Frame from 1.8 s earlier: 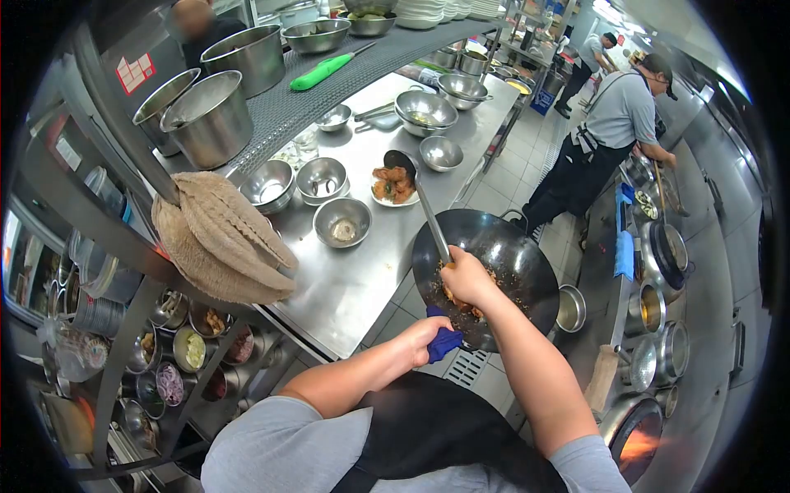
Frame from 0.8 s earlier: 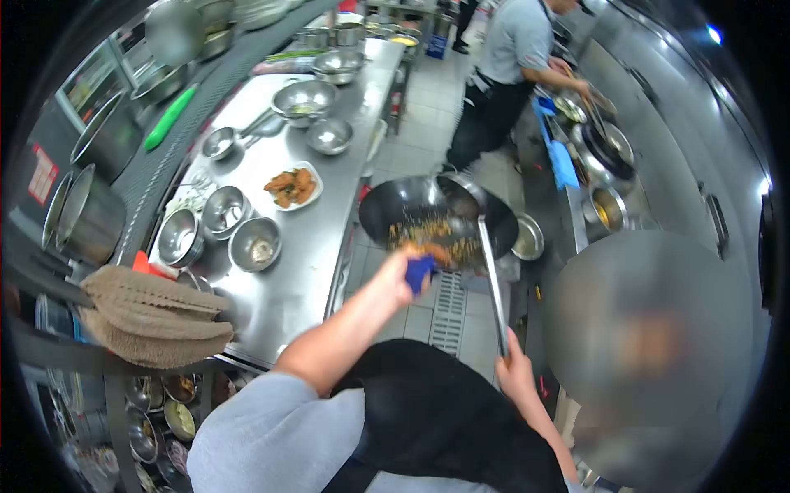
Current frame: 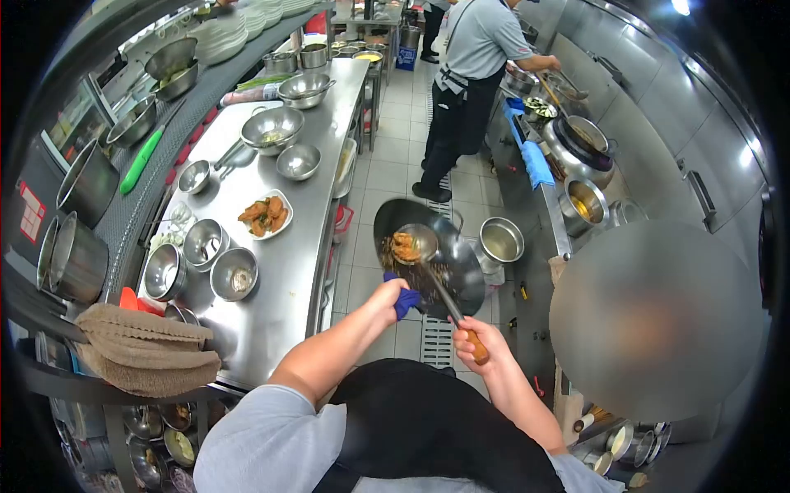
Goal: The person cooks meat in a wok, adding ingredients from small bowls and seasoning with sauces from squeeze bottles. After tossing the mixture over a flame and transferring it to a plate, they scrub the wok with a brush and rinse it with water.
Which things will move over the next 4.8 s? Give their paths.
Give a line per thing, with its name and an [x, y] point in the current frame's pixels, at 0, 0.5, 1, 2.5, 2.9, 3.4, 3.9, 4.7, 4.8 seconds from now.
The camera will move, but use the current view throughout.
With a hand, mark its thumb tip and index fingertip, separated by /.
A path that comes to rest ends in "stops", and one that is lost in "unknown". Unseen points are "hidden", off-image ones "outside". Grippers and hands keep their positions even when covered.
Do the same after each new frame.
black wok: [430, 259] [415, 258] [397, 254] [388, 224] [371, 257] [361, 274] [344, 270] [383, 255] [409, 258]
long steel ladle with wooden handle: [441, 288] [480, 306] [423, 275] [422, 290] [354, 257] [283, 236] [290, 208] [397, 198] [476, 233]
dark blue cloth: [404, 298] [391, 321] [371, 307] [368, 300] [351, 317] [342, 345] [329, 346] [354, 336] [376, 334]
portion of fried meat pieces: [405, 246] [453, 274] [380, 212] [391, 240] [311, 198] [263, 208] stops
left hand: [407, 286]/[407, 288] [396, 308]/[397, 308] [376, 293]/[377, 292] [370, 288]/[370, 287] [354, 302]/[355, 300] [347, 330]/[350, 329] [332, 330]/[336, 327] [361, 321]/[364, 321] [385, 318]/[386, 319]
right hand: [464, 323]/[460, 322] [492, 340]/[494, 333] [476, 332]/[451, 324] [451, 332]/[448, 330] [419, 302]/[396, 297] [327, 276]/[319, 262] [336, 255]/[333, 225] [450, 314]/[452, 296] [490, 345]/[494, 342]

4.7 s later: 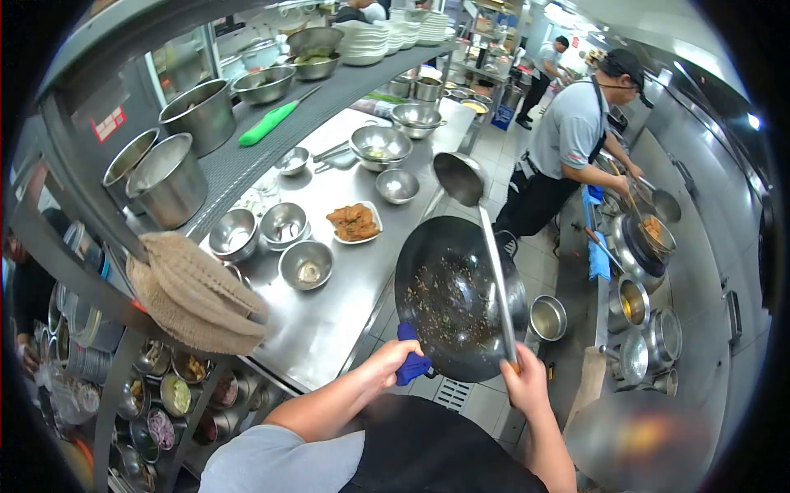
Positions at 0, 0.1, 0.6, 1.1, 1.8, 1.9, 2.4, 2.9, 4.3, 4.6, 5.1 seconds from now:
black wok: [460, 298] [482, 308] [620, 384] [652, 429] [655, 420] stops
long steel ladle with wooden handle: [491, 253] [541, 304] [576, 457] outside [692, 390] [682, 389] [694, 370] [680, 345] [700, 387] [684, 351] [681, 346]
dark blue cloth: [412, 360] [432, 365] [574, 395] [633, 435] [613, 400] [602, 388] [602, 386] [596, 380] stops
left hand: [422, 349]/[424, 350] [445, 353]/[445, 355] [588, 392]/[585, 394] [640, 430]/[638, 434] [612, 404]/[612, 399] [600, 393]/[602, 388] [599, 389]/[599, 388] [605, 364]/[602, 357] [502, 363]/[492, 361] [479, 351]/[469, 352] [491, 342]/[483, 345]
right hand: [502, 366]/[508, 352] [519, 405]/[524, 403] outside outside [680, 416]/[680, 416] [675, 407]/[674, 407] [684, 389]/[682, 390] [685, 354]/[679, 353] [683, 403]/[683, 403] [673, 360]/[672, 361] [689, 359]/[683, 355]

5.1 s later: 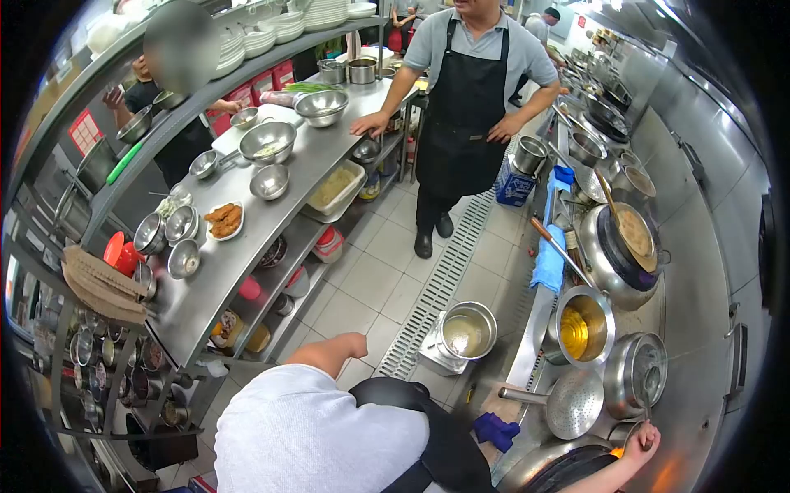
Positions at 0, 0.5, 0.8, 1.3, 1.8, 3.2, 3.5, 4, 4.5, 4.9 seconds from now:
long steel ladle with wooden handle: [648, 404] outside outside outside [559, 490] [560, 483] [559, 481] [529, 457] [550, 449] [578, 436]
left hand: [361, 352]/[352, 354] [349, 371]/[341, 370] [381, 389]/[374, 384] outside [539, 491]/[556, 480] [559, 472]/[568, 470] [560, 456]/[566, 457] [502, 428]/[504, 417] [495, 436]/[489, 431] [511, 437]/[505, 432]
right hand: [655, 429]/[649, 418] outside outside outside outside outside outside outside outside outside

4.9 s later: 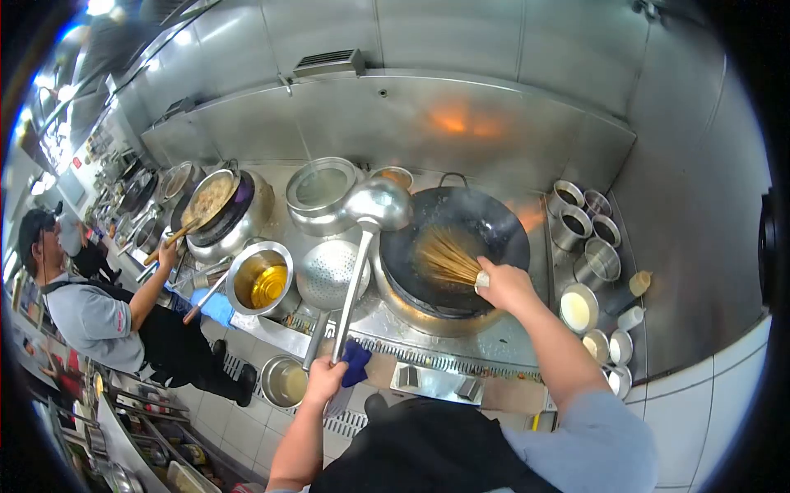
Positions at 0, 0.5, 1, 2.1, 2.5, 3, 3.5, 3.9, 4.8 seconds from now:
black wok: [454, 248] [454, 248] [454, 248] [454, 248] [454, 248] [454, 251] [461, 275] [448, 247] [444, 284]
long steel ladle with wooden handle: [357, 274] [322, 315] [322, 321] [328, 306] stops
bamboo wok brush: [453, 261] [409, 250] [437, 274] [496, 263] [507, 190] [530, 302] [566, 329] [575, 325] [579, 231]
left hand: [342, 362]/[339, 368] [320, 386]/[315, 386] [315, 384]/[308, 379] [319, 366]/[289, 345] [376, 355]/[353, 324] [468, 323]/[457, 322] [480, 348]/[461, 351] [469, 305]/[450, 312] [472, 363]/[455, 363]
right hand: [482, 289]/[481, 259] [437, 261]/[440, 263] [455, 280]/[459, 281] [506, 276]/[509, 271] [520, 209]/[527, 201] [550, 338]/[554, 311] [592, 370]/[592, 341] [600, 371]/[602, 341] [600, 251]/[580, 251]

